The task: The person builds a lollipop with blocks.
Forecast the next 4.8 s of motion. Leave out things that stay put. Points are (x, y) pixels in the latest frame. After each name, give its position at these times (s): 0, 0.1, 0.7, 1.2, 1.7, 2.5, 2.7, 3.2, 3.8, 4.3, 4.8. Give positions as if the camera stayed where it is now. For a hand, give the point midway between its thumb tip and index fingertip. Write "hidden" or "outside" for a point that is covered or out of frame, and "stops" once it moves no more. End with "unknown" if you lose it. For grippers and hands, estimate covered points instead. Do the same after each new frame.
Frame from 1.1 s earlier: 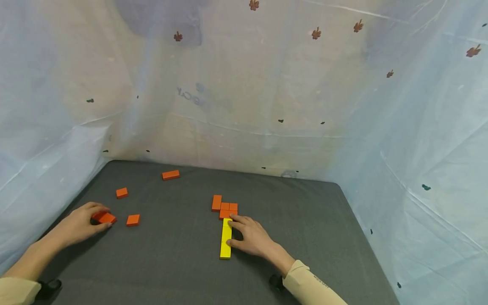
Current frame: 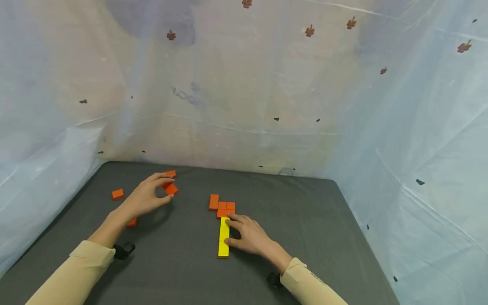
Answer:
orange rectangular block: (170, 188) (177, 186) (209, 185) (232, 189) (242, 195) (240, 201) stops
left hand: (169, 189) (176, 188) (209, 188) (231, 192) (241, 198) (240, 197) (240, 198) (239, 200) (239, 201) (239, 201) (235, 195)

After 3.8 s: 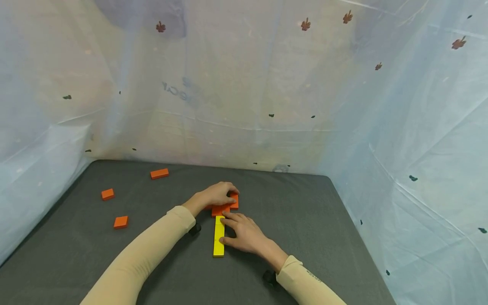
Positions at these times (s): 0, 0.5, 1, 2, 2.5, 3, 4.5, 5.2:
small orange square block: (108, 194) (108, 194) (108, 194) (108, 194) (108, 194) (107, 194) (160, 179) (206, 181)
left hand: (234, 199) (234, 199) (230, 193) (142, 180) (107, 191) (102, 195) (157, 181) (203, 184)

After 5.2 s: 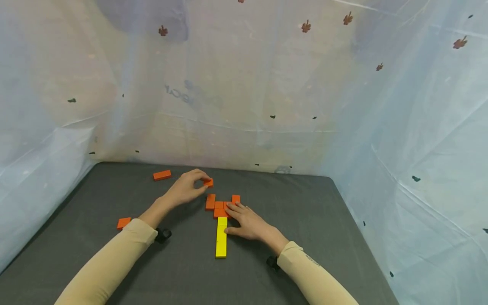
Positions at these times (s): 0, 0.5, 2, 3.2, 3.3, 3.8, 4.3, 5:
small orange square block: (208, 182) (220, 190) (220, 197) stops
left hand: (205, 185) (218, 193) (219, 196) (219, 197) (218, 196) (211, 202) (211, 203) (176, 196)

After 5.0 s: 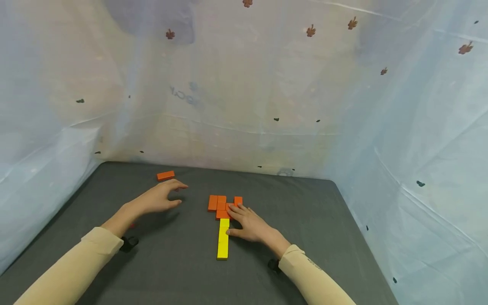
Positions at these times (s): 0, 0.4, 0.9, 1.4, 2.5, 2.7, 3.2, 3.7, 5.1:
small orange square block: (128, 223) (128, 223) (128, 223) (128, 223) (180, 201) (192, 197) (215, 191) (228, 192) (231, 200)
left hand: (180, 196) (144, 207) (127, 226) (127, 226) (178, 203) (190, 199) (214, 194) (227, 194) (230, 200)

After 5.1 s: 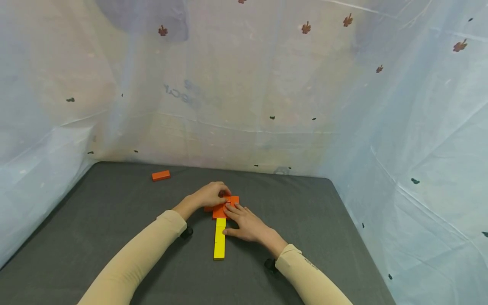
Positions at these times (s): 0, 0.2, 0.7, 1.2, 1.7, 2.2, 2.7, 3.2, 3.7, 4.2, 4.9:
orange rectangular block: (161, 175) (161, 175) (161, 175) (161, 175) (160, 175) (160, 175) (160, 175) (162, 176) (167, 176) (190, 175) (218, 182)
left hand: (226, 199) (226, 199) (226, 199) (211, 190) (176, 179) (157, 176) (152, 178) (153, 180) (158, 179) (182, 179) (210, 186)

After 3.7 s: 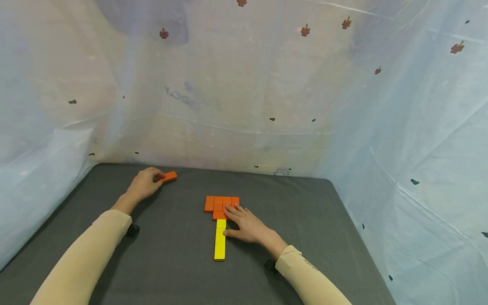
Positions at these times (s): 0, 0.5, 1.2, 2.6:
orange rectangular block: (168, 177) (191, 176) (218, 184) (223, 193)
left hand: (159, 180) (183, 180) (210, 187) (218, 193)

